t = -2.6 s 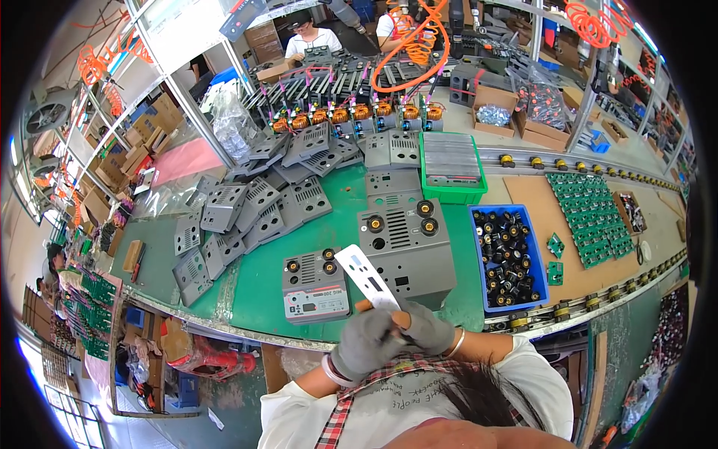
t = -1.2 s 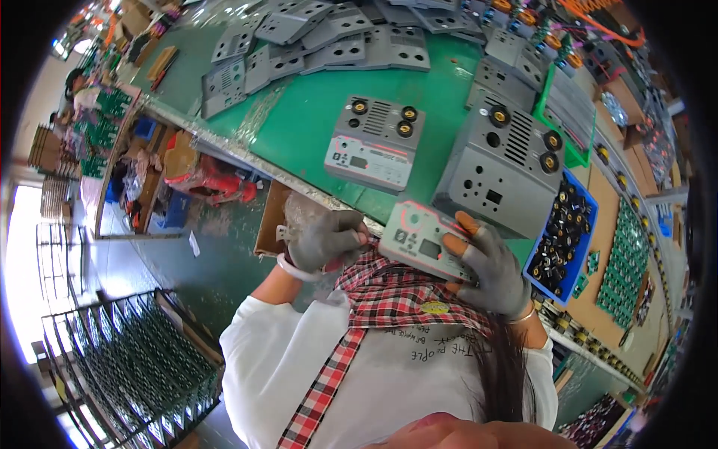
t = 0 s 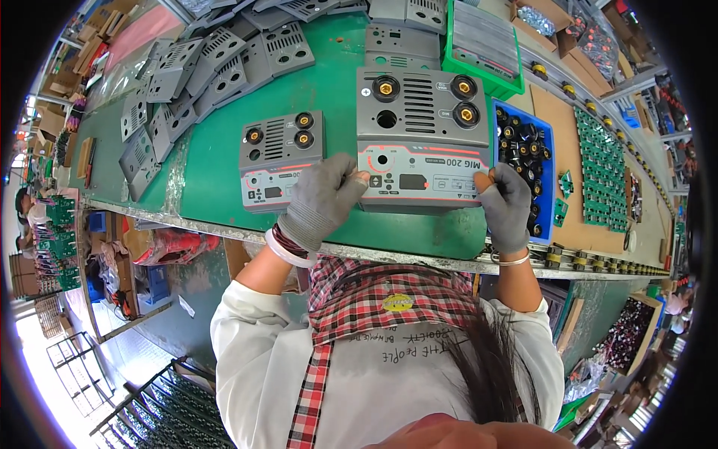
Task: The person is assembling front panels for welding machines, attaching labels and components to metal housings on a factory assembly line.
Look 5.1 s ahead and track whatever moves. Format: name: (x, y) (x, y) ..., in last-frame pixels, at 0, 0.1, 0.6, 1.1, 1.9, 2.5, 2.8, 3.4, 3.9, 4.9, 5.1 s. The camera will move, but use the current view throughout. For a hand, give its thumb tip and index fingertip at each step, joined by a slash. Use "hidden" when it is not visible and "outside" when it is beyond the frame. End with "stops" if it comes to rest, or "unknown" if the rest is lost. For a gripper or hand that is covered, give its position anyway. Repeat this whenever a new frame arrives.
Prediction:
grey MIG 200 label: (424, 174) (423, 174) (421, 174) (415, 174) (409, 170) (403, 178) (287, 183) (281, 190) (280, 181) stops
grey front panel with sockets: (422, 135) (422, 135) (422, 135) (422, 135) (422, 135) (408, 129) (276, 150) (278, 163) (279, 155) stops
grey MIG 200 label: hidden hidden hidden hidden hidden hidden hidden hidden (460, 66) (352, 146) (347, 186)
white backing paper: hidden hidden hidden hidden hidden hidden hidden hidden hidden (325, 130) (250, 181)
left hand: (365, 178)/(352, 179) (365, 178)/(352, 179) (365, 174)/(349, 182) (359, 172)/(344, 187) (355, 168)/(340, 184) (357, 173)/(330, 146) (226, 170)/(233, 169) (241, 173)/(235, 173) (389, 201)/(376, 180) (393, 227)/(383, 219) (339, 219)/(322, 211)
right hand: (477, 178)/(490, 189) (477, 178)/(492, 189) (476, 178)/(492, 189) (472, 177)/(488, 187) (466, 177)/(486, 183) (470, 190)/(483, 160) (490, 121)/(493, 109) (484, 69)/(488, 48) (495, 96)/(493, 75) (378, 188)/(349, 187) (360, 238)/(342, 164)

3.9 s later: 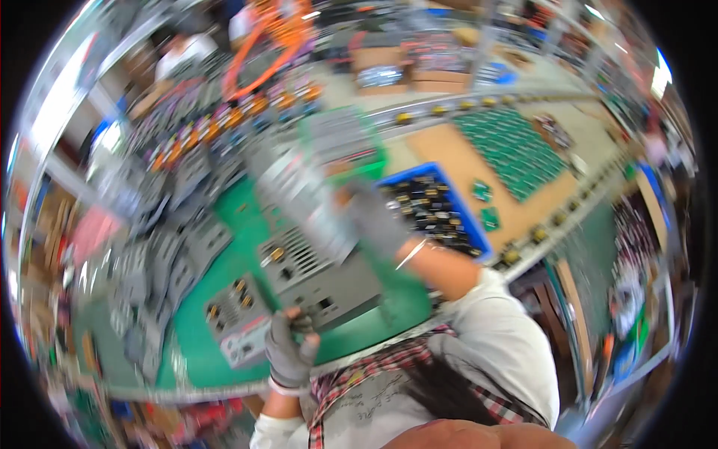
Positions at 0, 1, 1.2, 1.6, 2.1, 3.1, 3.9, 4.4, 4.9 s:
grey MIG 200 label: (305, 202) (268, 307) (282, 333) (310, 360) (344, 299) (343, 310) (337, 293) stops
white backing paper: hidden (259, 301) (233, 354) (214, 398) (265, 414) (270, 403) stops
left hand: (311, 329)/(302, 317) (329, 342)/(323, 339) (291, 355)/(280, 355) (211, 418)/(208, 417) (290, 408)/(285, 405) (304, 352)/(303, 358) (301, 318)/(299, 334) stops
right hand: (339, 206)/(334, 186) (300, 324)/(289, 330) (302, 362)/(272, 319) (354, 381)/(316, 362) (377, 355)/(343, 294) (397, 274)/(398, 280) (378, 271)/(390, 271) stops

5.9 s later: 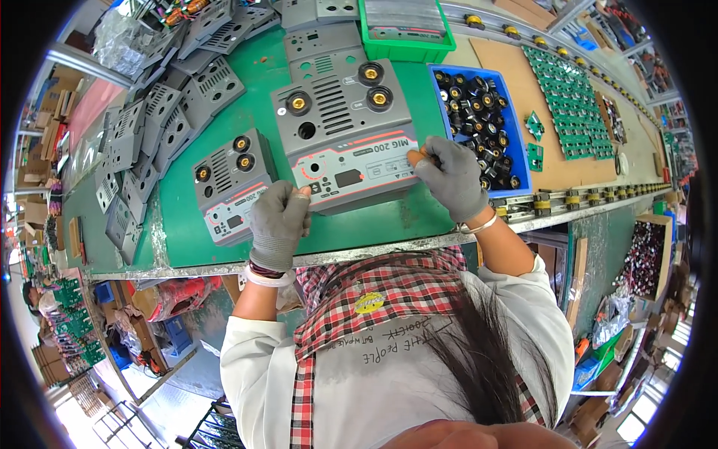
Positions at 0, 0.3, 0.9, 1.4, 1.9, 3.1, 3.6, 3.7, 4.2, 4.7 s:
grey MIG 200 label: (357, 167) (356, 158) (371, 134) (304, 189) (258, 201) (235, 212) stops
grey front panel with sockets: (346, 131) (346, 131) (358, 109) (281, 151) (243, 181) (227, 188) stops
grey MIG 200 label: hidden hidden hidden hidden hidden hidden (424, 64) (391, 111) (307, 186) (314, 183)
white backing paper: hidden hidden hidden hidden hidden hidden hidden (401, 106) (310, 181) (315, 178)
left hand: (306, 187)/(300, 207) (303, 191)/(297, 195) (329, 157)/(299, 135) (223, 182)/(229, 169) (206, 201)/(201, 206) (332, 221)/(327, 215) (383, 200)/(366, 181) (408, 221)/(389, 204) (400, 256)/(382, 243) (399, 256)/(383, 242)
right hand: (412, 158)/(429, 160) (405, 150)/(418, 147) (430, 143)/(434, 132) (397, 183)/(393, 160) (428, 39)/(425, 20) (410, 29)/(405, 13) (431, 51)/(429, 18) (390, 129)/(382, 92) (360, 198)/(309, 211) (364, 194)/(316, 202)

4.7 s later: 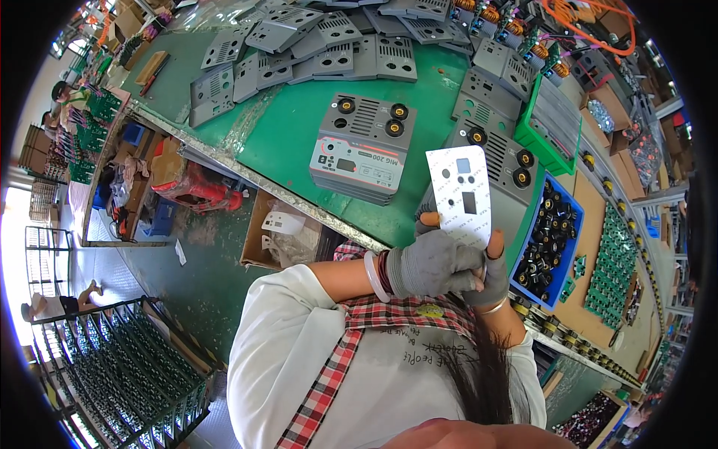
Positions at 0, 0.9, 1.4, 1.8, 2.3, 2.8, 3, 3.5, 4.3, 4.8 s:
grey MIG 200 label: (461, 195) (443, 238) (450, 256) (469, 257) (495, 215) (484, 206) (482, 205) (481, 206) (491, 210) (489, 210)
white backing paper: (460, 193) (280, 241) (267, 228) stops
left hand: (477, 288)/(471, 271) (258, 247)/(257, 244) (367, 271)/(360, 266) (408, 259)/(398, 263) (435, 203)/(425, 211) (434, 193)/(419, 196) (434, 192)/(420, 197) (434, 192)/(421, 198) (431, 187)/(417, 196) (426, 187)/(406, 187)
right hand: (504, 229)/(443, 209) (470, 280)/(442, 233) (454, 301)/(460, 249) (473, 312)/(509, 239) (529, 232)/(521, 242) (514, 220)/(517, 233) (513, 220)/(517, 234) (512, 221)/(517, 234) (508, 219)/(510, 224) (505, 220)/(521, 227)

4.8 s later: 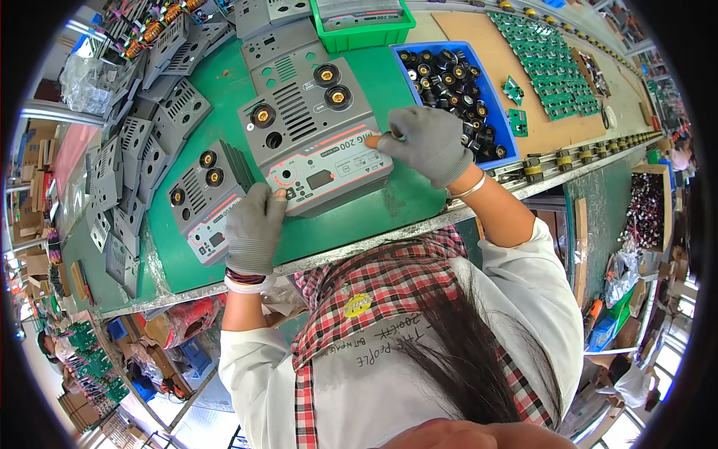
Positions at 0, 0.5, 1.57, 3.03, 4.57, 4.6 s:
grey MIG 200 label: (329, 168) (322, 177) (218, 226) stops
grey front panel with sockets: (313, 134) (296, 136) (200, 206) stops
grey MIG 200 label: hidden hidden hidden (276, 193) (334, 243) (335, 243)
white backing paper: hidden hidden hidden (291, 177) (250, 294) (250, 294)
left hand: (280, 192)/(268, 208) (280, 194)/(251, 179) (229, 205)/(196, 185) (372, 243)/(357, 233) (292, 280)/(301, 277) (284, 277)/(294, 274)
right hand: (376, 141)/(400, 131) (374, 148)/(377, 117) (367, 18)/(363, 4) (325, 192)/(288, 225) (381, 257)/(328, 234) (381, 256)/(328, 236)

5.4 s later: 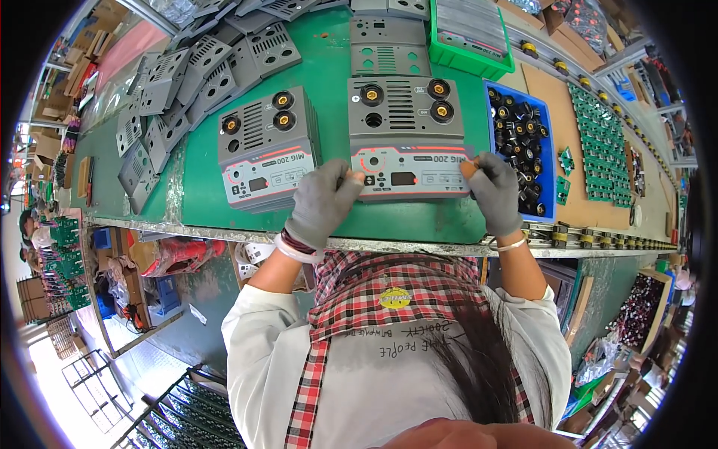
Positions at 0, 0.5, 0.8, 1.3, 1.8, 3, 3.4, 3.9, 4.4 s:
grey MIG 200 label: (412, 172) (409, 165) (409, 165) (406, 166) (403, 165) (398, 160) (273, 167) (270, 170) (232, 146)
grey front panel with sockets: (407, 135) (407, 135) (407, 135) (407, 135) (407, 135) (394, 124) (265, 144) (264, 142) (231, 119)
labelled grey front panel: hidden hidden hidden hidden hidden hidden hidden (267, 198) (251, 170)
left hand: (362, 178)/(352, 185) (359, 167)/(347, 179) (360, 167)/(347, 179) (362, 167)/(348, 176) (353, 166)/(344, 177) (351, 172)/(335, 148) (231, 173)/(218, 164) (227, 181)/(234, 170) (201, 175)/(186, 169)
right hand: (466, 164)/(475, 178) (458, 160)/(468, 171) (458, 160)/(468, 173) (458, 161)/(468, 171) (452, 160)/(466, 170) (449, 162)/(463, 142) (317, 165)/(324, 129) (290, 192)/(302, 157) (319, 77)/(323, 26)

